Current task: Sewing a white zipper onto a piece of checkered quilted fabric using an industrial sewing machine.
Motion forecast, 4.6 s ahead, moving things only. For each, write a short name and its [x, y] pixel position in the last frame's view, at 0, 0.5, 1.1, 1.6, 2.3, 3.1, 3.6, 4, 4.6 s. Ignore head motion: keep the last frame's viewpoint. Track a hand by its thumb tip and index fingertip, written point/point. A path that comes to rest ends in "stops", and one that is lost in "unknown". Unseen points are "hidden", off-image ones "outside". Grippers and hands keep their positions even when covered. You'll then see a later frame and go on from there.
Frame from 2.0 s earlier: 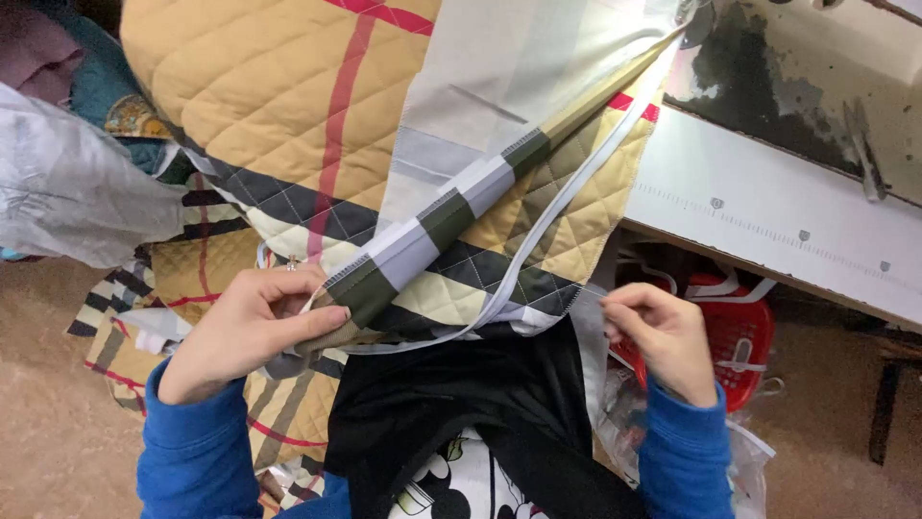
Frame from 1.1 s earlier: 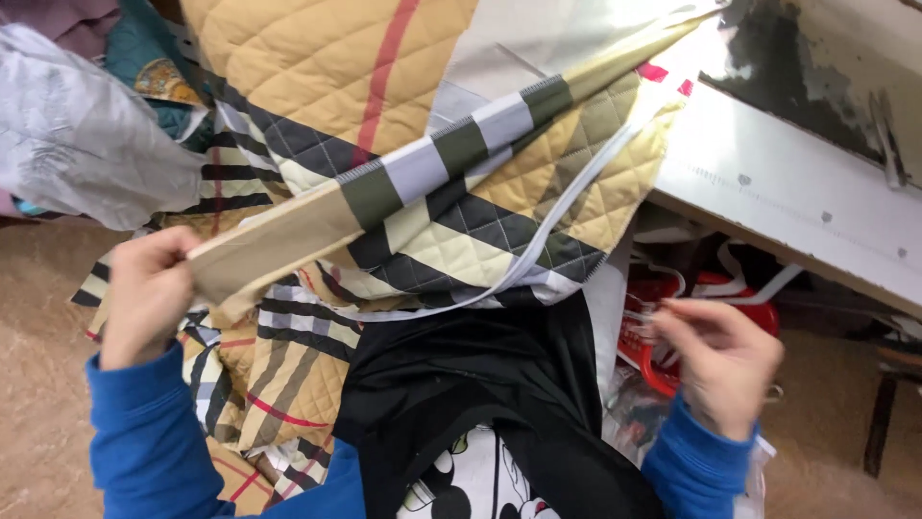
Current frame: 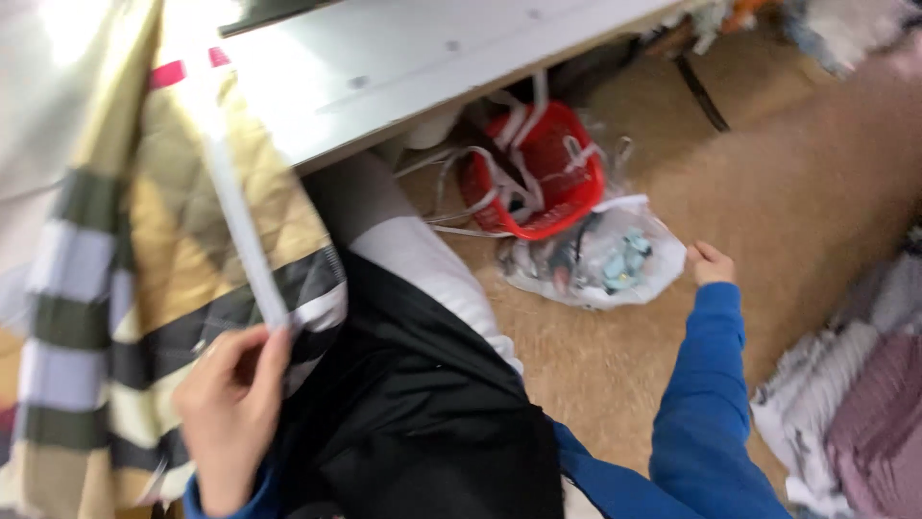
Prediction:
checkered quilted fabric: [194, 231] [194, 231] outside outside outside outside outside outside outside
thin checkered fabric strip: [65, 245] [65, 245] [65, 245] [65, 245] [33, 198] [86, 204] [131, 201] [134, 205] [122, 190]
white zipper: [238, 216] [252, 220] [287, 184] [275, 185] [265, 188] [283, 214] hidden hidden hidden
left hand: [279, 336]/[275, 339] [296, 350]/[308, 353] [381, 353]/[388, 375] [137, 357]/[97, 346] [2, 443]/outside [283, 411]/[298, 367] [310, 331]/[319, 335] [304, 326]/[310, 342] [341, 331]/[299, 302]
right hand: [686, 247]/[695, 241] [446, 203]/[446, 210] [333, 307]/[319, 313] [325, 314]/[307, 315] [312, 319]/[302, 324] [326, 320]/[312, 324] [344, 315]/[351, 318] [356, 317]/[360, 318] [331, 306]/[336, 307]

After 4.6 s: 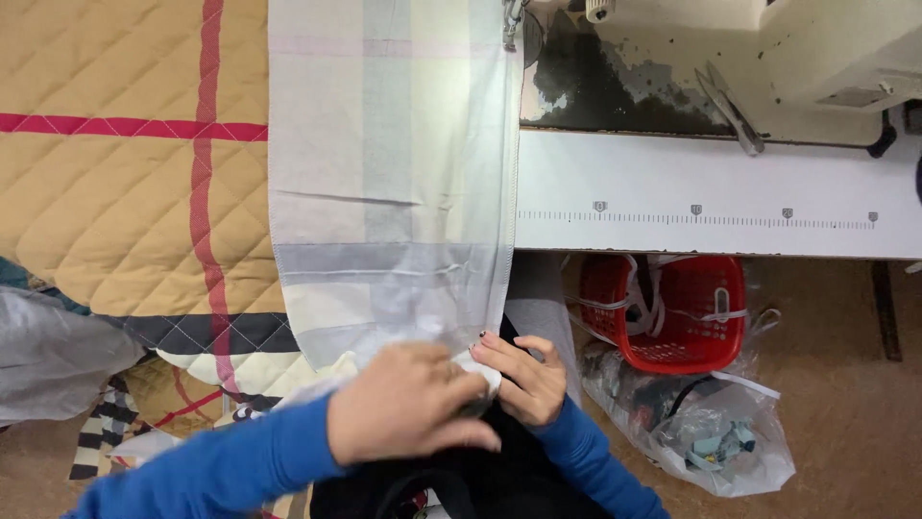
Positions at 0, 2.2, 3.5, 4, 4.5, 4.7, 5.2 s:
checkered quilted fabric: [216, 187] [116, 25] [237, 134] [217, 187] [210, 227] [201, 291] [201, 291]
thin checkered fabric strip: [392, 209] [420, 44] [356, 167] [356, 167] [356, 167] [356, 167] [361, 194]
white zipper: hidden [446, 125] [466, 210] [460, 273] [480, 358] [486, 352] [398, 364]
right hand: [490, 386]/[486, 381] [503, 134]/[494, 132] [412, 386]/[402, 387] [456, 474]/[457, 438] [476, 456]/[471, 444] [523, 420]/[507, 435] [393, 264]/[406, 268]

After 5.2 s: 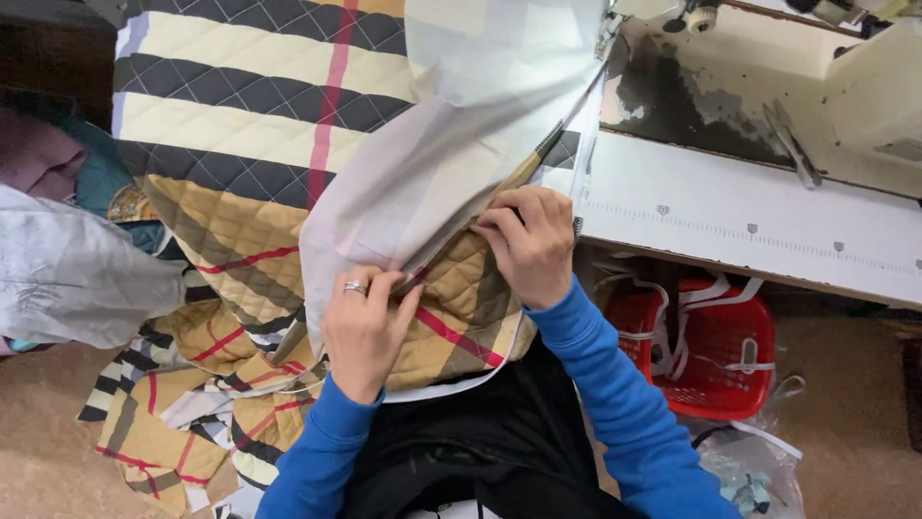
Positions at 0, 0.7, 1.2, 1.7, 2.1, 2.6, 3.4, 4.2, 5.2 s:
thin checkered fabric strip: [439, 166] [437, 197] [422, 213] [406, 228] [409, 205] stops
white zipper: [511, 339] [511, 339] [511, 339] [511, 339] [511, 339] [539, 268] [554, 279] [532, 285] [529, 282]
left hand: [412, 282]/[394, 278] [379, 349]/[352, 311] [355, 391]/[338, 353] [300, 406]/[273, 366] [466, 351]/[448, 333] [499, 351]/[490, 351] [494, 373]/[498, 370] [480, 400]/[483, 388] [467, 395]/[471, 386]
right hand: [474, 216]/[486, 222] [489, 315]/[504, 305] [443, 296]/[443, 300] [417, 350]/[420, 360] [572, 302]/[579, 293] [544, 286]/[544, 280] [547, 331]/[545, 331] [525, 376]/[518, 371] [545, 314]/[549, 314]

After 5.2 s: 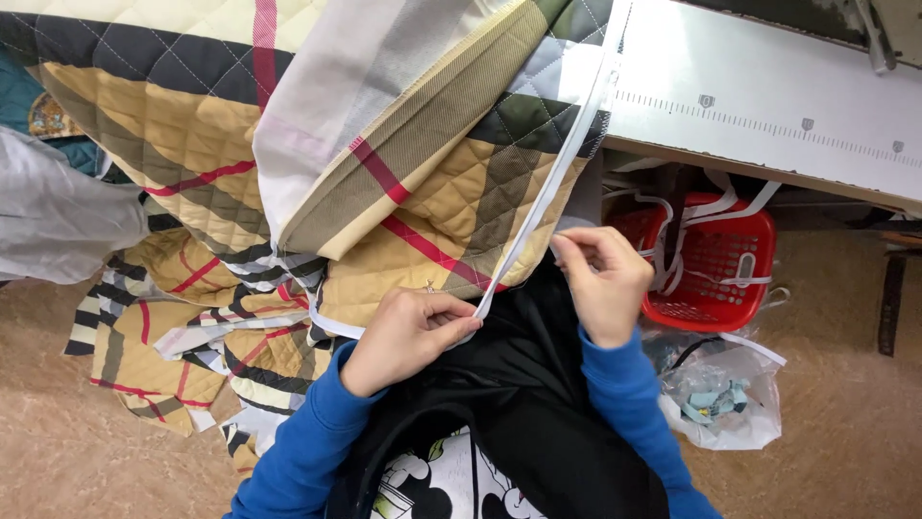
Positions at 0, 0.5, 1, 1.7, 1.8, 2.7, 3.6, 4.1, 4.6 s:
white zipper: [547, 195] [543, 186] [513, 171] [497, 164] [500, 163] [601, 178] [616, 147] [644, 202] [645, 197]
loose white thread: [556, 254] [556, 244] [677, 251] [578, 134] [596, 128] hidden hidden hidden hidden
left hand: [474, 324]/[477, 315] [467, 319]/[470, 310] [439, 295]/[441, 287] [403, 292]/[405, 282] [406, 294]/[408, 282] [453, 351]/[457, 357] [481, 372]/[489, 379] [512, 340]/[517, 350] [507, 334]/[509, 331]
right hand: [560, 234]/[566, 233] [560, 224]/[560, 226] [753, 253]/[750, 263] [592, 126]/[598, 133] [612, 132]/[616, 144] [795, 398]/[879, 412] outside/[697, 17] [783, 408]/[787, 404] [768, 384]/[780, 369]

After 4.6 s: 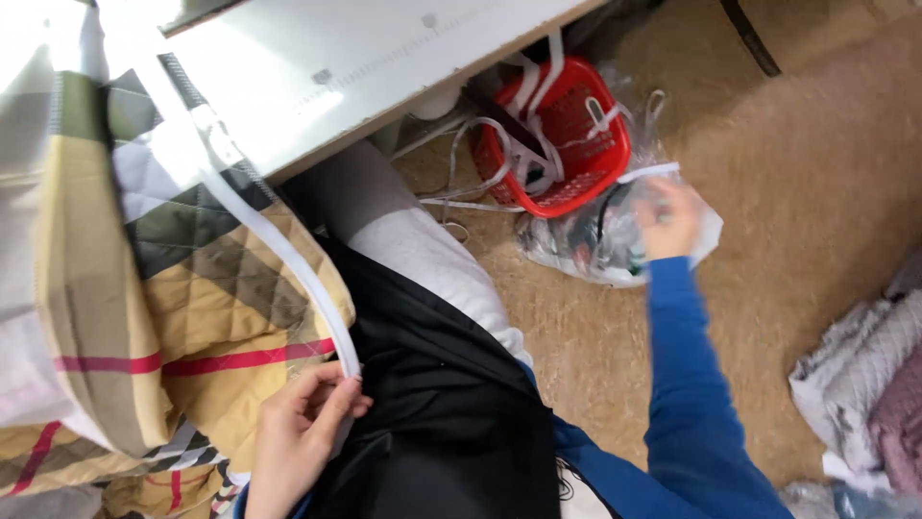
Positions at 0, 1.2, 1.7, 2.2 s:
checkered quilted fabric: [209, 296] outside outside outside
thin checkered fabric strip: [65, 238] [65, 238] [24, 273] [141, 229]
white zipper: [274, 238] [319, 209] [307, 194] [313, 200]
left hand: [352, 387]/[358, 379] [220, 397]/[191, 388] [156, 501]/outside [308, 381]/[317, 364]
right hand: [643, 214]/[641, 196] [328, 344]/[315, 340] [341, 354]/[346, 332] [359, 354]/[350, 342]

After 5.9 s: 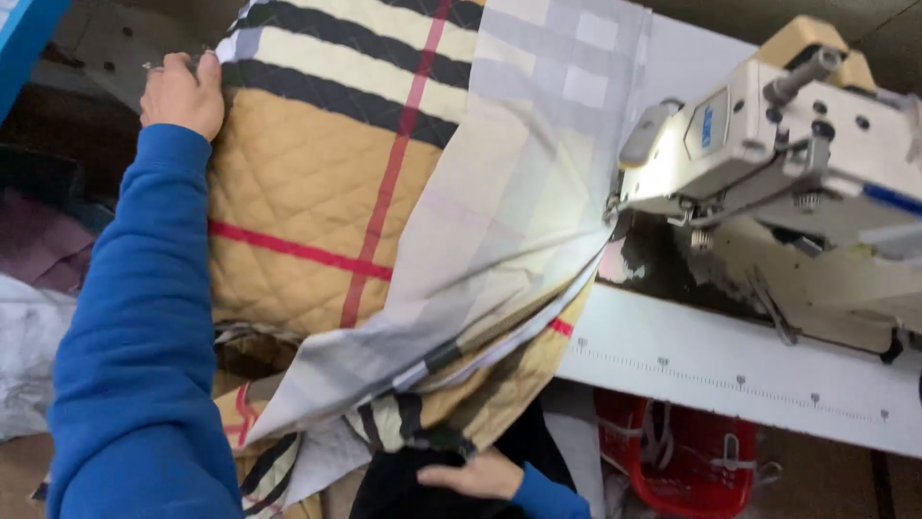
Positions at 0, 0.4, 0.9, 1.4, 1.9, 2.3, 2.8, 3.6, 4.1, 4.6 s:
checkered quilted fabric: [339, 209] [394, 402] [358, 385] [349, 369] [341, 377] [338, 382] [336, 386] [341, 393] [342, 398] [338, 400]
loose white thread: hidden hidden hidden hidden [580, 406] [552, 410] [572, 450] [555, 499] [545, 473] outside
left hand: [217, 60]/[185, 58] [267, 187]/[240, 151] [547, 488]/[524, 476] outside outside outside outside outside outside outside
right hand: [425, 475]/[427, 424] outside outside [614, 363]/[621, 374] [586, 393]/[597, 404] [558, 399]/[570, 415] [586, 482]/[599, 494] [568, 492]/[571, 503] [556, 479]/[559, 488] outside

